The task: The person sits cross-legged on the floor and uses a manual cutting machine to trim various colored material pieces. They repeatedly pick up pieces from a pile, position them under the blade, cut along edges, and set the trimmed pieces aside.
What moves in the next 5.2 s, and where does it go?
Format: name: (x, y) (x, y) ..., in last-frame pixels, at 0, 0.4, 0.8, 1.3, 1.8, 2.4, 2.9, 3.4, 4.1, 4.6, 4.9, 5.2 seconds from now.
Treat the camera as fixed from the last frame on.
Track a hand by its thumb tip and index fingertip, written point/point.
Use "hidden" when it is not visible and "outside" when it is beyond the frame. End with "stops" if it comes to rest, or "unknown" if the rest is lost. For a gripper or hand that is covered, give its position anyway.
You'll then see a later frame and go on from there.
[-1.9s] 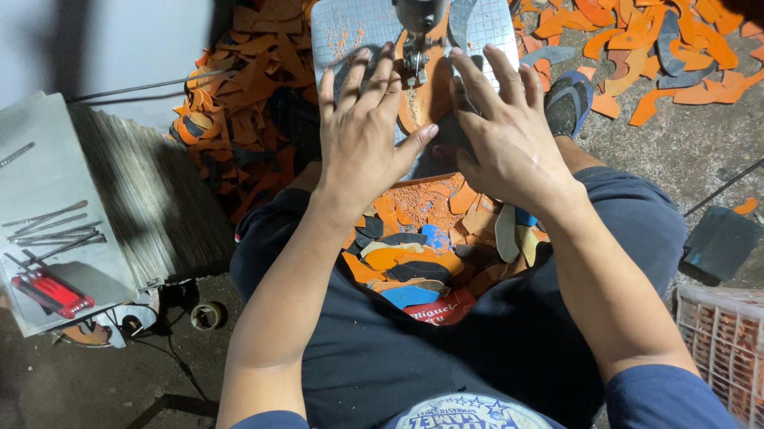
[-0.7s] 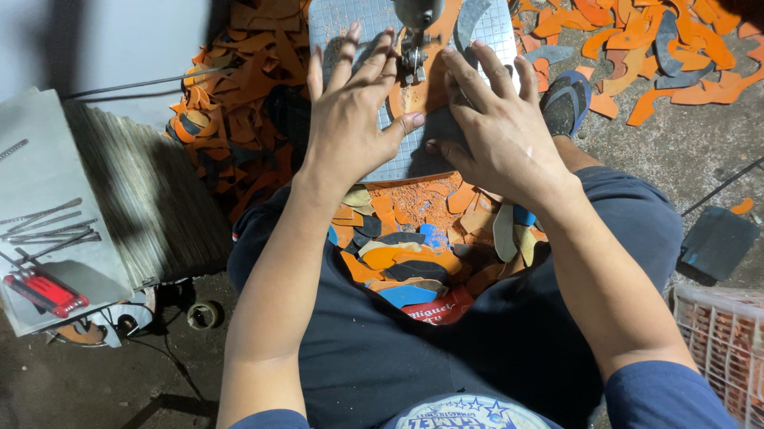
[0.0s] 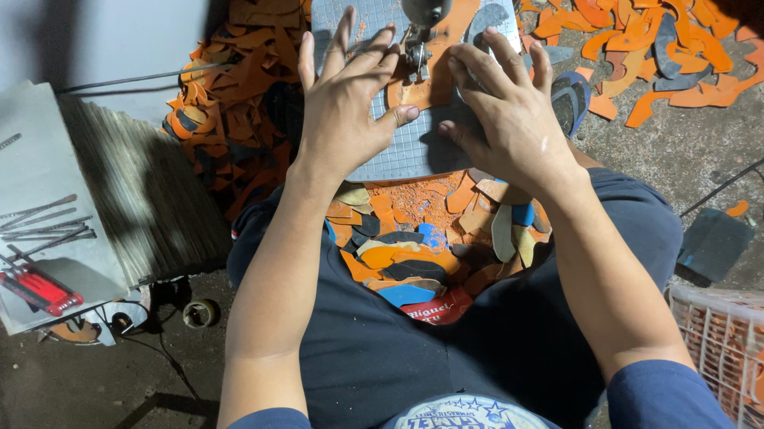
orange sheet piece with worn tan streak: (434, 57) (438, 52) (439, 48) (440, 44) (441, 36) (443, 32) (444, 30) (445, 27) (445, 24) (453, 22) (474, 50) (469, 53)
gray crescent piece: (485, 19) (492, 20) (497, 19) (502, 19) (506, 19) (509, 23) (512, 27) (513, 26) (513, 26) hidden hidden hidden
left hand: (419, 117)/(395, 60) (415, 111)/(394, 61) (412, 104)/(392, 59) (410, 96)/(389, 61) (410, 88)/(389, 61) (408, 82)/(392, 59) (406, 74)/(392, 54) (401, 69)/(390, 52) (404, 66)/(387, 46) (363, 2)/(359, 24) (338, 54)/(335, 54) (410, 144)/(409, 124)
right hand: (446, 130)/(454, 69) (448, 125)/(453, 64) (447, 122)/(453, 60) (447, 122)/(454, 60) (445, 120)/(455, 60) (443, 119)/(455, 63) (443, 118)/(454, 63) (442, 113)/(457, 62) (442, 109)/(457, 61) (439, 99)/(460, 46) (465, 116)/(486, 71) (494, 93)/(498, 48)

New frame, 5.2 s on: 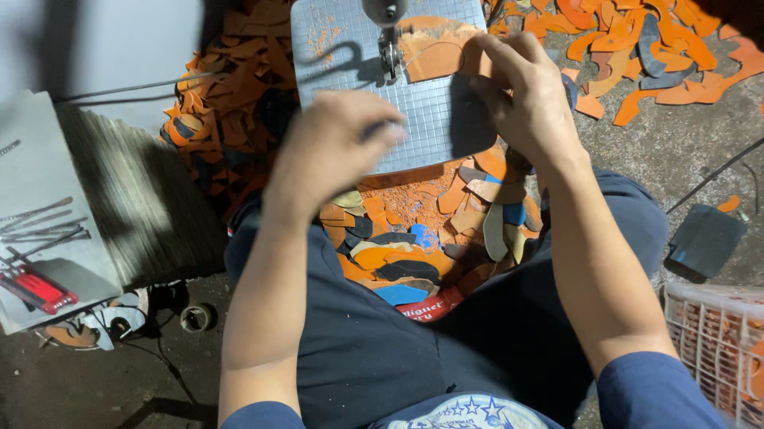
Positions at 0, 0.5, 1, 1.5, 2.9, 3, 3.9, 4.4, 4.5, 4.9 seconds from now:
orange sheet piece with worn tan streak: (451, 45) (480, 54) (501, 58) (592, 34) hidden hidden hidden hidden hidden hidden
small rounded orange cutout: (432, 60) (432, 89) (370, 118) hidden hidden hidden hidden hidden hidden hidden
long wavy orange piece: hidden hidden hidden hidden hidden hidden hidden (443, 202) (447, 205) (472, 189)
left hand: (396, 135)/(394, 116) (471, 173)/(453, 95) (435, 189)/(392, 126) (411, 196)/(365, 138) (424, 235)/(408, 214) (425, 233)/(411, 213) (421, 227)/(411, 212) stops
right hand: (477, 84)/(479, 39) (467, 99)/(506, 60) (503, 84)/(507, 66) (604, 44)/(594, 49) (434, 233)/(437, 226) (449, 244)/(449, 238) (428, 226)/(430, 212) (453, 192)/(447, 187) (461, 186)/(460, 183) (495, 168)/(493, 170)

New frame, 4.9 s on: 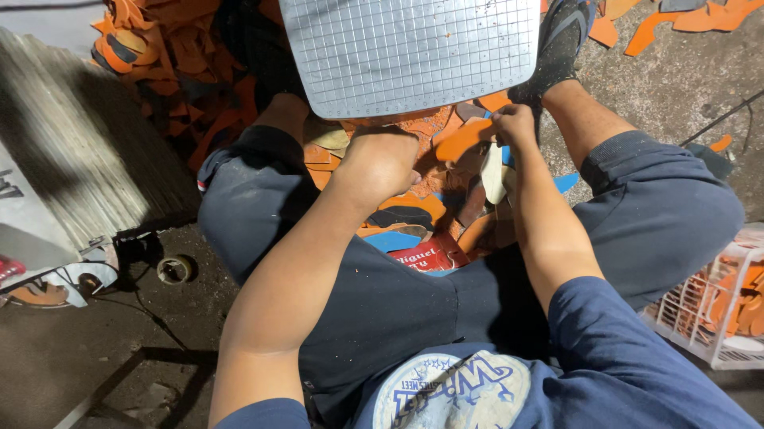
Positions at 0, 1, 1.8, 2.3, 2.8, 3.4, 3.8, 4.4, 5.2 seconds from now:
long wavy orange piece: (466, 138) (486, 120) outside outside outside (541, 159) (529, 151) (513, 141) (513, 141)
gray-green curved piece: hidden hidden (396, 151) (396, 151) (396, 151) hidden hidden hidden (459, 142)
left hand: (418, 180)/(401, 162) (465, 129)/(454, 86) (390, 50)/outside (392, 42)/outside (405, 65)/(393, 19) (445, 127)/(434, 116) (450, 138)/(431, 121) (419, 117)/(401, 99) (430, 172)/(435, 134)
right hand: (492, 113)/(491, 116) (456, 119)/(457, 103) (477, 47)/outside (480, 38)/outside (480, 49)/outside (567, 146)/(555, 134) (461, 162)/(479, 144) (428, 161)/(433, 158) (397, 157)/(398, 160)

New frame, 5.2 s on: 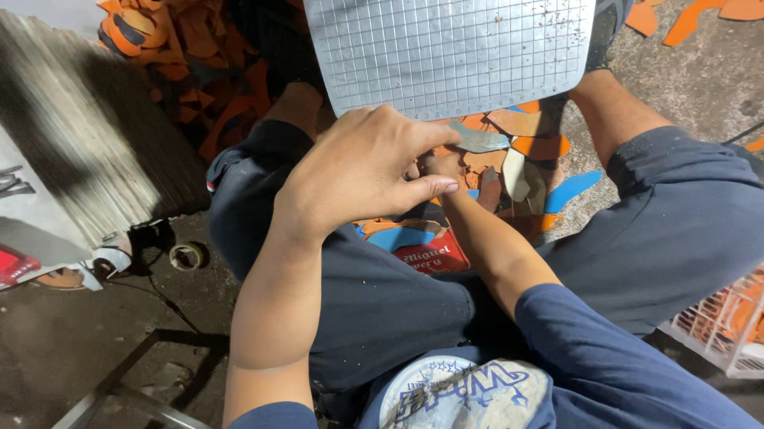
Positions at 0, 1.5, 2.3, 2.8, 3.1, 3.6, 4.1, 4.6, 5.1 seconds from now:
long wavy dark gray piece: hidden hidden hidden hidden hidden (442, 149) (510, 84) (451, 50) (467, 15)
gray-green curved piece: (476, 139) (498, 130) stops
left hand: (452, 188)/(458, 146) (421, 206)/(409, 167) (416, 198)/(402, 172) (426, 209)/(424, 168) (428, 198)/(410, 167) (424, 203)/(416, 170) (452, 122)/(444, 100) (417, 80)/outside (427, 58)/outside
right hand: (410, 150)/(410, 152) (501, 135)/(503, 137) (422, 129)/(422, 126) (505, 125)/(502, 110) (401, 169)/(405, 160) (459, 146)/(465, 144) (497, 137)/(490, 132) (505, 85)/(503, 15) (515, 44)/outside

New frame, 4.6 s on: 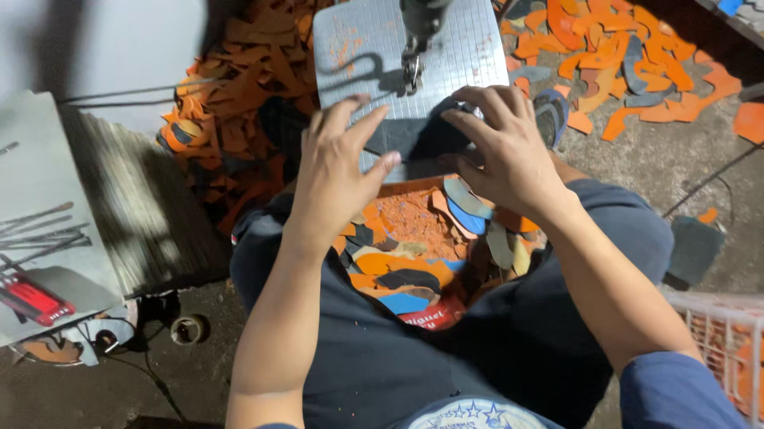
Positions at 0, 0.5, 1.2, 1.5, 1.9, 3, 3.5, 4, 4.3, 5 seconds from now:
long wavy dark gray piece: (418, 138) (427, 117) (427, 110) (425, 110) (423, 109) (423, 103) stops
left hand: (396, 157)/(385, 108) (402, 144)/(396, 108) (405, 134)/(395, 101) (403, 131)/(394, 101) (401, 127)/(395, 99) (398, 116)/(384, 98) (390, 108)/(373, 90) (412, 123)/(375, 83) (417, 123)/(372, 76) (431, 117)/(375, 59)
right hand: (458, 160)/(449, 117) (463, 134)/(459, 90) (471, 119)/(457, 85) (475, 119)/(457, 85) (472, 117)/(458, 85) (464, 118)/(465, 90) (453, 122)/(464, 95) (437, 121)/(458, 104) (452, 130)/(457, 111) (444, 128)/(467, 89)

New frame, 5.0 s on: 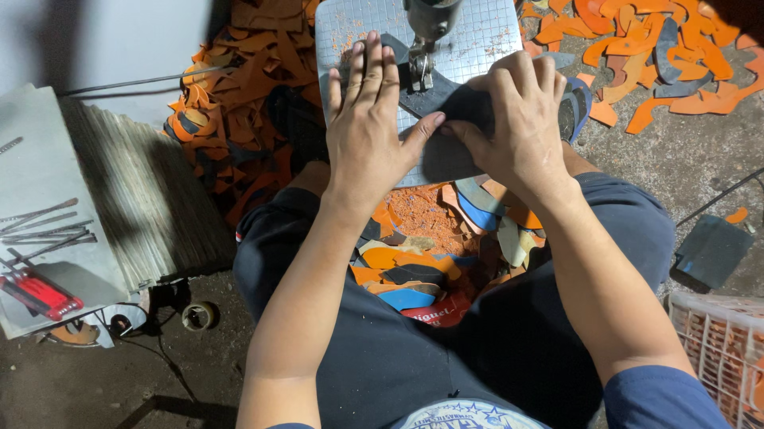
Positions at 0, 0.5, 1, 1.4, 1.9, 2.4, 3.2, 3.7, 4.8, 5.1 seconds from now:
left hand: (440, 115)/(383, 52) (442, 116)/(387, 46) (435, 115)/(393, 39) (428, 108)/(394, 48) (428, 108)/(393, 65) (428, 123)/(395, 74) (415, 106)/(400, 59) (424, 145)/(398, 99) (426, 130)/(403, 89) (421, 126)/(402, 85)
right hand: (454, 127)/(480, 87) (464, 138)/(480, 91) (453, 140)/(483, 95) (446, 138)/(477, 98) (435, 139)/(473, 98) (447, 140)/(466, 95) (421, 134)/(457, 94) (448, 113)/(459, 53) (468, 92)/(454, 45) (469, 92)/(457, 50)

